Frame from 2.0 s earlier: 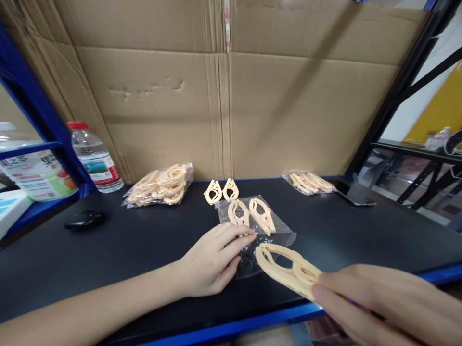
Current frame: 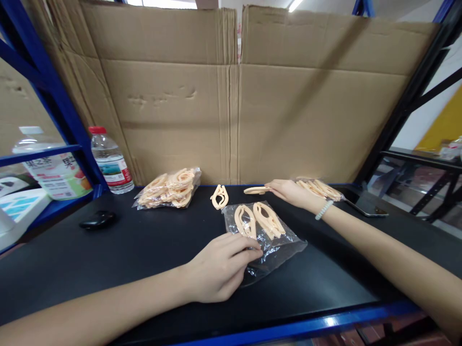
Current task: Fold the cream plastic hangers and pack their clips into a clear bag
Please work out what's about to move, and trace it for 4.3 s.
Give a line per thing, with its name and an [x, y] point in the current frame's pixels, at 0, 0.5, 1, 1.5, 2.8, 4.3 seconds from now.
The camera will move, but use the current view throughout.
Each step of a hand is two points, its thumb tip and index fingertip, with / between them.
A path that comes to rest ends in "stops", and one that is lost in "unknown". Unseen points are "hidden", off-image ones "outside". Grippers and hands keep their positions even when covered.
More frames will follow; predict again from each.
cream folding hanger: [256, 190] [300, 228] [292, 272] [270, 240] [247, 220] [247, 220]
cream folding hanger: [219, 197] [219, 197] [219, 197] [219, 197] [219, 197] [247, 195]
left hand: [244, 264]/[266, 257] [243, 260]/[267, 252] [241, 257]/[266, 243] [240, 256]/[265, 240] [239, 254]/[261, 245] [238, 256]/[257, 257]
right hand: [270, 190]/[264, 189] [340, 239]/[322, 223] [351, 326]/[307, 312] [291, 280]/[270, 262] [258, 210]/[257, 218] [259, 191]/[255, 189]

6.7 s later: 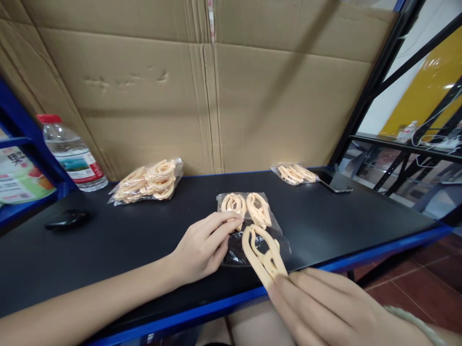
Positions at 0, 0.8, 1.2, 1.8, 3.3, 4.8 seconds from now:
cream folding hanger: [264, 256] [245, 210] hidden hidden hidden hidden
clear plastic hanger bag: [250, 226] [249, 226] [246, 225] [244, 225] [242, 224] [254, 235]
left hand: [225, 236]/[244, 223] [202, 236]/[224, 236] [209, 244]/[213, 247] [208, 235]/[202, 235] [209, 255]/[226, 238] [218, 259]/[233, 268]
right hand: [284, 302]/[264, 295] [298, 229]/[279, 229] [280, 235]/[282, 241] [278, 222]/[282, 217] [281, 229]/[264, 225] [307, 234]/[300, 240]

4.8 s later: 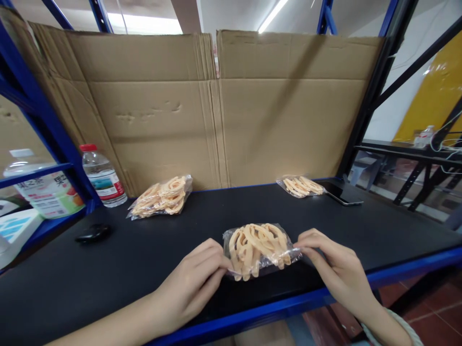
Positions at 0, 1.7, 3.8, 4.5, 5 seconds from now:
clear plastic hanger bag: [258, 250] [262, 209] [298, 183] stops
right hand: [304, 248]/[297, 255] [273, 180]/[270, 187] [305, 160]/[306, 160] [217, 189]/[216, 189] unknown

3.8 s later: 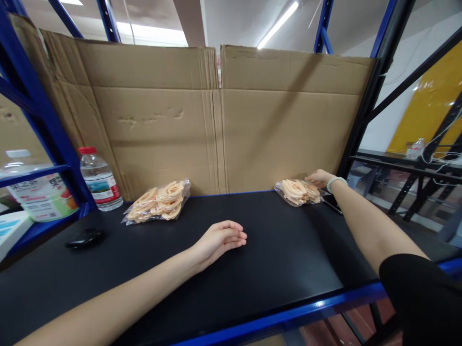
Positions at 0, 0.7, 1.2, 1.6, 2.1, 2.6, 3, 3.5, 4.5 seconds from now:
clear plastic hanger bag: [163, 195] [163, 197] [161, 197] [175, 191] [221, 210] [232, 230] [226, 238] [233, 238] [233, 235]
left hand: [239, 234]/[241, 230] [151, 195]/[146, 189] [150, 202]/[137, 198] [163, 197]/[152, 185] [219, 226]/[216, 207] [202, 240]/[224, 218] [207, 220]/[209, 218] [206, 227]/[205, 233] [212, 226]/[206, 231]
right hand: [303, 168]/[304, 168] [216, 195]/[214, 195] unknown

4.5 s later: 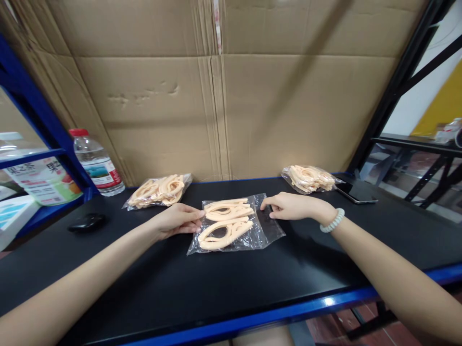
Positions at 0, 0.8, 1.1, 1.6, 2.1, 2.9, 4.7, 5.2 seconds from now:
clear plastic hanger bag: [234, 225] [241, 210] [239, 199] [231, 190] [215, 181] [163, 179] stops
cream folding hanger: [224, 234] [238, 217] [238, 206] [238, 202] [239, 204] [257, 232] stops
cream folding hanger: [229, 209] [246, 196] [249, 189] [247, 188] [249, 191] [253, 192] stops
left hand: [210, 215]/[204, 219] [222, 190]/[229, 182] [231, 175]/[236, 167] [221, 165]/[231, 156] [208, 161]/[218, 151] [143, 162]/[142, 164] unknown
right hand: [273, 215]/[262, 213] [279, 202]/[266, 200] [273, 199]/[266, 193] [260, 194]/[255, 193] [255, 198]/[252, 187] [255, 197]/[250, 190] [257, 187]/[254, 191] [259, 184]/[255, 187]

